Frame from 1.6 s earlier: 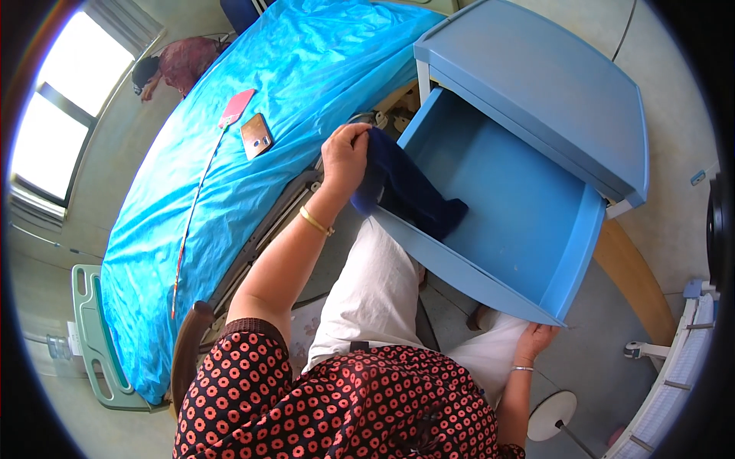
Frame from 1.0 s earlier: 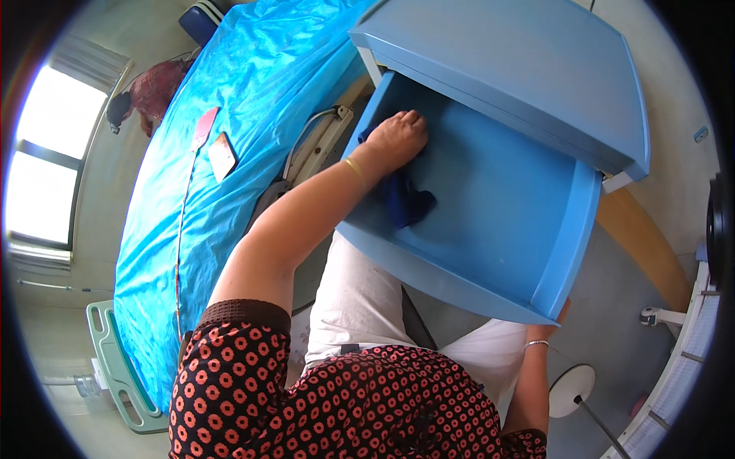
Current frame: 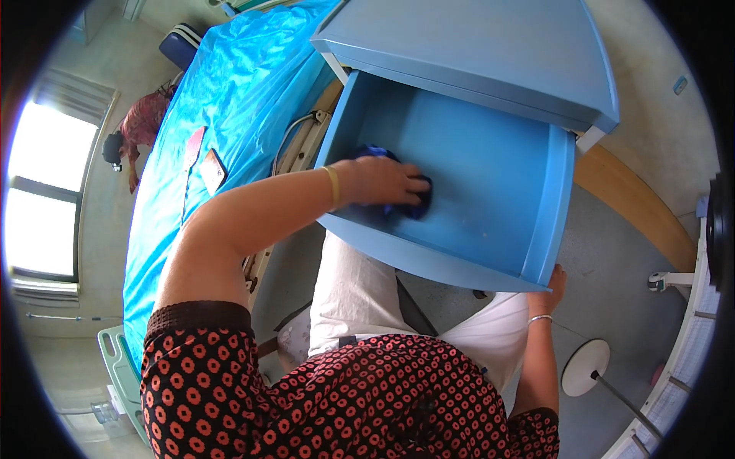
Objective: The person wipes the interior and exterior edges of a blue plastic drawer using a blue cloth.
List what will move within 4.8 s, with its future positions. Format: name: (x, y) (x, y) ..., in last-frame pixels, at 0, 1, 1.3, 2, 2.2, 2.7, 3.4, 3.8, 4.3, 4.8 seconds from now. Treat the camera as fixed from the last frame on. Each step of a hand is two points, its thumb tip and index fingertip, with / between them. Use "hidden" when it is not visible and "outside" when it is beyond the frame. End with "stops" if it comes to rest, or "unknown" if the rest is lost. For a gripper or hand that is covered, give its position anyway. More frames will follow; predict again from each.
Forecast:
dark blue cloth: (402, 193) (404, 186) (398, 189) (407, 186) (404, 194) (406, 195) (407, 198) (400, 198) (431, 213) (424, 212)
left hand: (397, 195)/(422, 202) (412, 173)/(426, 169) (394, 181)/(410, 177) (411, 170)/(423, 165) (405, 181)/(419, 174) (407, 180)/(420, 176) (408, 182)/(422, 176) (399, 187)/(410, 181) (454, 211)/(467, 210) (443, 209)/(457, 210)

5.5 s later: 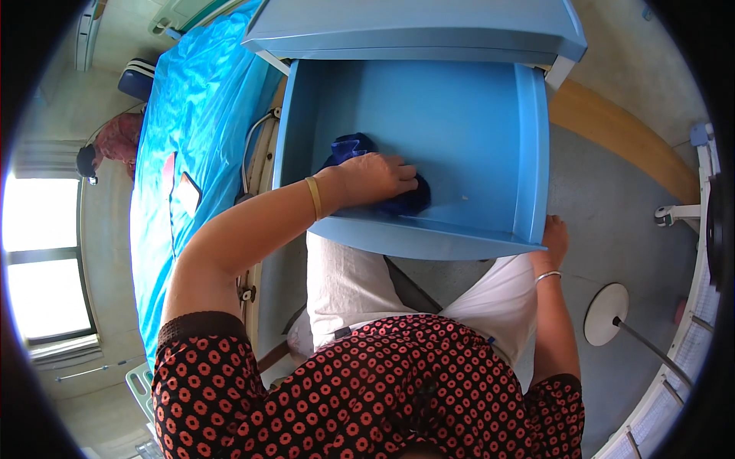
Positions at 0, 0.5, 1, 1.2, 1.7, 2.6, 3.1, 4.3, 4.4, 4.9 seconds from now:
dark blue cloth: (382, 184) (376, 181) (385, 182) (396, 179) (402, 177) (408, 167) (397, 161) (423, 158) (421, 153) (418, 152)
left hand: (400, 185)/(414, 183) (392, 189)/(407, 189) (397, 188)/(410, 186) (439, 196)/(451, 195) (441, 194)/(453, 193) (456, 218)/(467, 218) (422, 209)/(438, 209) (477, 220)/(483, 220) (467, 218)/(472, 216) (452, 211)/(462, 211)

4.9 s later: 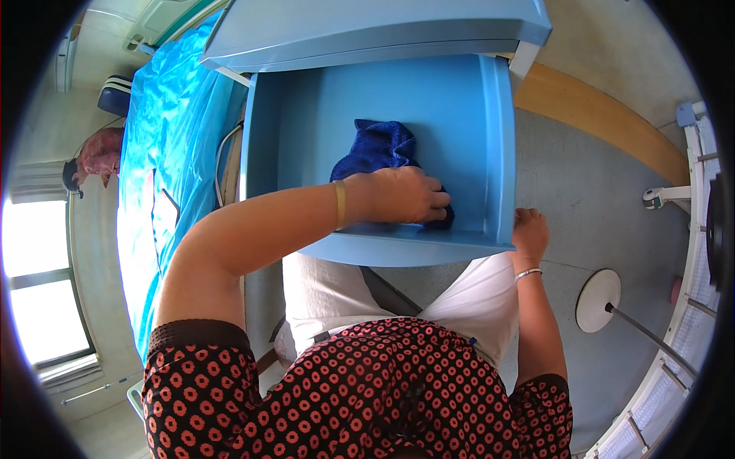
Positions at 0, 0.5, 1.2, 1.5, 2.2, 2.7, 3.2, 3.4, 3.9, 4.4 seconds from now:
dark blue cloth: (382, 155) (381, 157) (398, 157) (391, 162) (380, 155) (418, 153) (397, 150) (408, 155) (344, 160) (315, 168)
left hand: (421, 212)/(432, 212) (423, 216)/(434, 215) (468, 149)/(469, 146) (466, 215)/(468, 211) (444, 168)/(463, 161) (462, 102)/(467, 97) (461, 198)/(479, 200) (459, 146)/(475, 142) (350, 183)/(366, 184) (281, 199)/(281, 185)

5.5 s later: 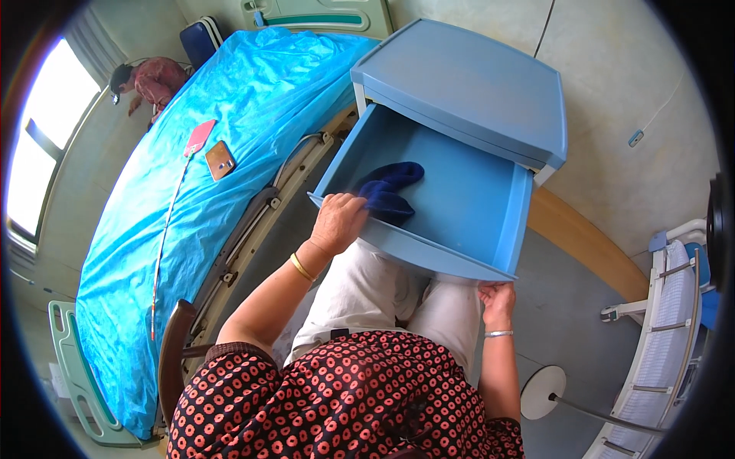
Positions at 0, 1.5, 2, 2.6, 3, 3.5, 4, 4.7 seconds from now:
dark blue cloth: (386, 193) (354, 211) (359, 220) (358, 214) (432, 243) (485, 242) (467, 257) (459, 256)
blue plastic drawer: (425, 195) (403, 209) (406, 215) (382, 196) (406, 207) (412, 218) (396, 235) (395, 236)
left hand: (364, 212)/(364, 202) (350, 246)/(353, 235) (348, 250)/(348, 242) (395, 246)/(394, 232) (329, 191)/(323, 166) (351, 176)/(338, 170) (326, 189)/(312, 188) (317, 196)/(302, 194)
right hand: (508, 272)/(494, 275) (507, 315)/(498, 304) (503, 314)/(491, 315) (425, 272)/(425, 236) (487, 244)/(491, 230) (518, 221)/(522, 213) (504, 230)/(508, 222) (492, 225)/(495, 220)

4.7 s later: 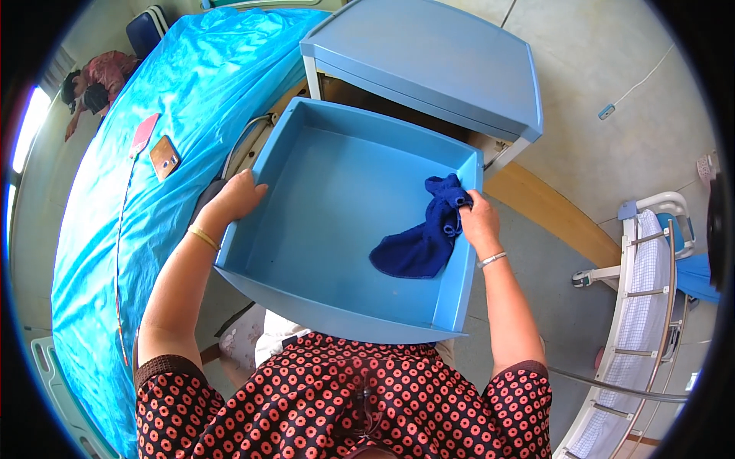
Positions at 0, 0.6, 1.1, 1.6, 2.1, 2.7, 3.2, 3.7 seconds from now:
dark blue cloth: (427, 235) (404, 241) (406, 235) (426, 229) (454, 202) (483, 196) (475, 200) (508, 172)
blue plastic drawer: (356, 221) (340, 235) (339, 231) (360, 214) (352, 212) (355, 211) (353, 211) (367, 217)
left hand: (268, 186)/(252, 185) (251, 210)/(234, 207) (248, 208)/(230, 204) (270, 175)/(254, 172) (254, 169)/(240, 163) (254, 171)/(241, 170) (254, 174)/(241, 169) (276, 168)/(268, 162)
right hand: (461, 201)/(463, 195) (437, 209)/(437, 199) (441, 205)/(442, 194) (462, 198)/(465, 190) (522, 186)/(520, 171) (491, 183)/(499, 177) (471, 171)/(470, 159) (513, 161)/(511, 158)

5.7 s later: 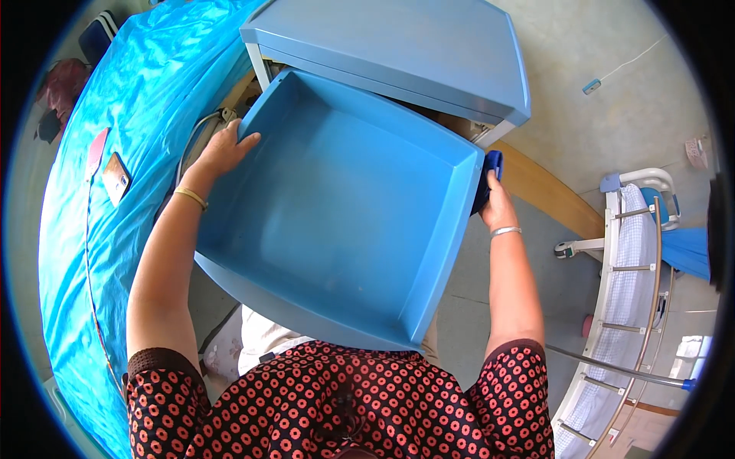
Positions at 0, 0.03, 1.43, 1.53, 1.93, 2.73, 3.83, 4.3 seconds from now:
dark blue cloth: (488, 178) (490, 178) (479, 175) (475, 177) (479, 161) (482, 168) (482, 163) (483, 169)
right hand: (492, 164)/(481, 163) (494, 167)/(482, 166) (485, 146)/(477, 157) (482, 152)/(474, 161) (486, 138)/(478, 149) (485, 148)/(481, 151) (487, 143)/(480, 150) (488, 151)/(481, 153)

